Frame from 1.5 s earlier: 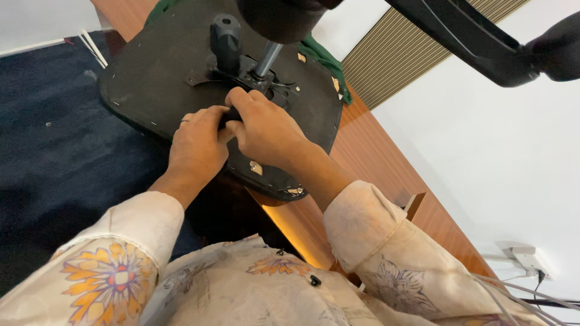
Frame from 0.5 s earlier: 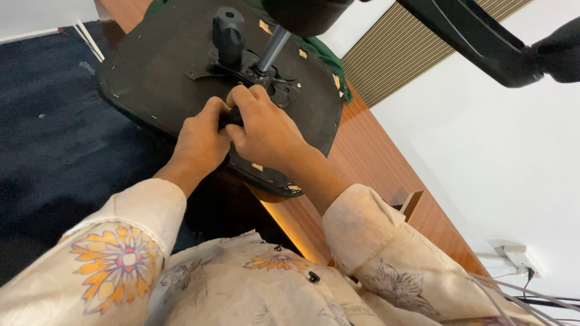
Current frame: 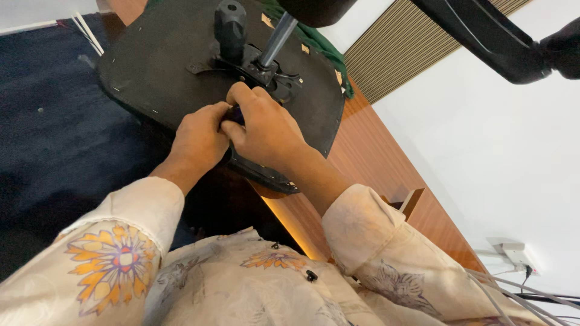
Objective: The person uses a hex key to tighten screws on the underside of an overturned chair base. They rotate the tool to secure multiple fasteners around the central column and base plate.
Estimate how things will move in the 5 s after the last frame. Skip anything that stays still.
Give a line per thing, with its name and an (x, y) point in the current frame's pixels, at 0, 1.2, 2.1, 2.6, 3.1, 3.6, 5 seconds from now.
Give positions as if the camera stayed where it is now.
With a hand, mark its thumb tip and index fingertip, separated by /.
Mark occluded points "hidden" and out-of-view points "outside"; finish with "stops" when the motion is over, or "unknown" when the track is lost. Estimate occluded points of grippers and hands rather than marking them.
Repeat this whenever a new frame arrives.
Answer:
black-handled screwdriver: (232, 115) (234, 109) (227, 115) (223, 114) (221, 110) (219, 105) (217, 111)
left hand: (229, 125)/(231, 111) (233, 120)/(225, 111) (227, 124)/(224, 108) (225, 122)/(217, 104) (217, 119)/(221, 108) (223, 117)/(218, 104) (227, 120)/(220, 106)
right hand: (227, 127)/(234, 106) (224, 111)/(240, 106) (226, 124)/(225, 108) (224, 126)/(222, 103) (219, 121)/(227, 104) (219, 115)/(226, 104) (219, 111)/(228, 99)

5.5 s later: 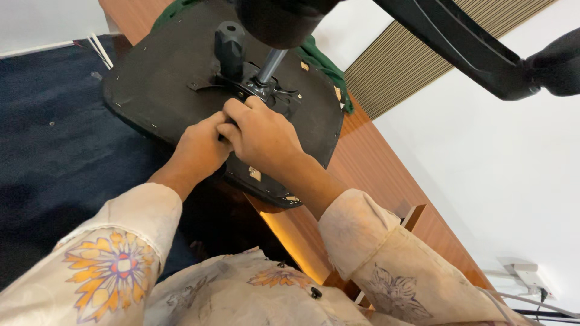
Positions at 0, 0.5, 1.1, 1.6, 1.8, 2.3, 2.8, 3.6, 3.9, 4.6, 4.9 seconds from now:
left hand: (234, 135)/(233, 117) (229, 133)/(228, 122) (228, 139)/(229, 122) (233, 137)/(230, 122) (229, 134)/(225, 121) (227, 138)/(223, 122) (229, 134)/(222, 122) (233, 141)/(230, 123) (236, 138)/(224, 121) (243, 136)/(238, 124) (242, 135)/(232, 120)
right hand: (224, 128)/(231, 119) (219, 139)/(224, 121) (227, 131)/(235, 120) (230, 140)/(231, 122) (220, 125)/(237, 120) (230, 142)/(232, 124) (222, 139)/(231, 120) (224, 143)/(229, 125) (223, 117)/(246, 121) (229, 115)/(253, 125) (241, 137)/(244, 118)

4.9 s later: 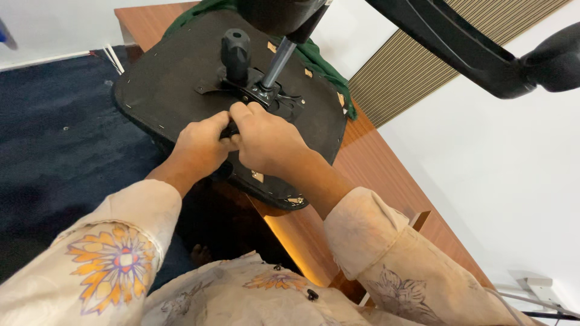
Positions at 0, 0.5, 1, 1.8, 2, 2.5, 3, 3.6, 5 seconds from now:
left hand: (241, 141)/(230, 125) (235, 142)/(230, 131) (237, 142)/(238, 135) (237, 143)/(233, 125) (235, 140)/(230, 130) (228, 143)/(223, 127) (229, 139)/(230, 126) (235, 138)/(232, 132) (231, 144)/(227, 134)
right hand: (238, 142)/(241, 123) (227, 139)/(236, 118) (228, 128)/(248, 126) (231, 145)/(230, 126) (228, 143)/(231, 130) (227, 148)/(224, 127) (224, 135)/(232, 121) (219, 134)/(238, 127) (228, 146)/(227, 124)

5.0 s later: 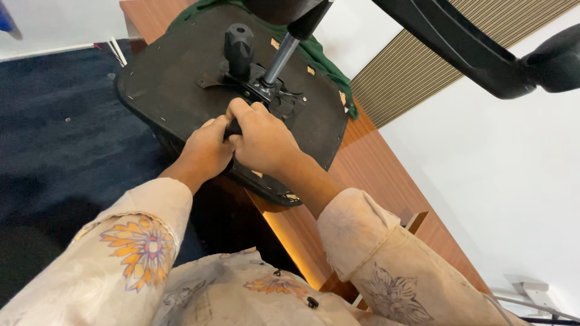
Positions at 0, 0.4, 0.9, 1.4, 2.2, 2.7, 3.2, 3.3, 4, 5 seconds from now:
black-handled screwdriver: (233, 129) (236, 127) (231, 125) (227, 133) (231, 129) (224, 130) (225, 131) (226, 131) (227, 128) (243, 121)
left hand: (235, 139)/(232, 129) (234, 136)/(232, 128) (235, 132)/(231, 122) (239, 133)/(234, 122) (233, 141)/(231, 122) (228, 138)/(223, 126) (231, 141)/(230, 126) (236, 140)/(232, 125) (236, 137)/(228, 118) (226, 154)/(209, 138)
right hand: (234, 141)/(233, 119) (230, 139)/(240, 121) (233, 135)/(234, 119) (226, 126)/(231, 121) (229, 138)/(224, 117) (228, 141)/(225, 124) (229, 146)/(232, 125) (233, 143)/(230, 127) (234, 140)/(229, 119) (249, 103)/(268, 106)

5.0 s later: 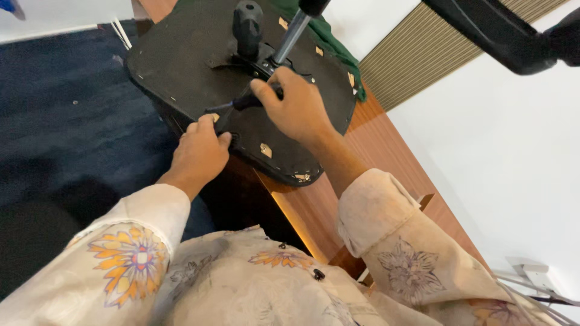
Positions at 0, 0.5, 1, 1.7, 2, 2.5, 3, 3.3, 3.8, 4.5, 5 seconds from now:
black-handled screwdriver: (246, 101) (302, 127) (300, 151) (326, 167) (329, 179) (331, 189) (324, 185) (321, 185) (323, 173) (327, 172) (316, 164)
left hand: (228, 136)/(211, 119) (243, 134)/(245, 124) (274, 174)/(274, 154) (258, 179)/(264, 158) (264, 183)/(266, 163) (275, 171)/(277, 165) (276, 172)/(276, 164) (274, 174)/(273, 169) (312, 186)/(314, 169) (321, 180)/(320, 169) (315, 172)/(317, 162)
right hand: (252, 82)/(271, 86) (325, 116)/(326, 123) (314, 142)/(321, 146) (341, 157)/(346, 160) (350, 172)/(352, 176) (353, 183)/(354, 186) (343, 185)/(345, 186) (333, 202)/(336, 185) (322, 174)/(331, 165) (323, 171)/(337, 174) (321, 172)/(330, 162)

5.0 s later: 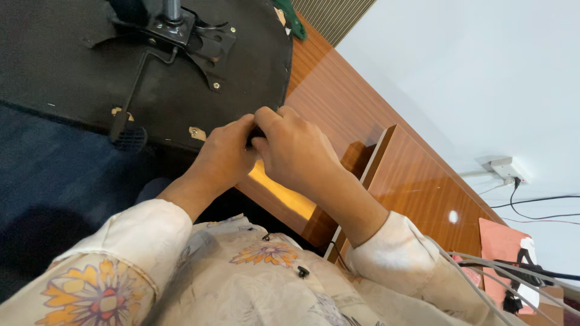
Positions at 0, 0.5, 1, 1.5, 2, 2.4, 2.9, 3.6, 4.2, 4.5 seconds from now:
black-handled screwdriver: (255, 135) (253, 135) (253, 131) (239, 133) (246, 126) (245, 124) (249, 123) (246, 122) (247, 129) (245, 130)
left hand: (259, 143)/(258, 131) (258, 145)/(259, 131) (256, 141)/(256, 131) (215, 247)/(195, 244) (223, 251)/(216, 255) (229, 268)/(219, 260) (225, 264)/(220, 255) (208, 224)/(210, 221) (251, 143)/(244, 122) (247, 149)/(241, 134)
right hand: (258, 144)/(266, 131) (259, 146)/(252, 128) (245, 127)/(258, 123) (242, 123)/(258, 116) (253, 115)/(258, 104) (253, 113)/(258, 100) (256, 109)/(263, 97) (257, 121)/(256, 96) (240, 140)/(234, 115) (232, 129)/(251, 125)

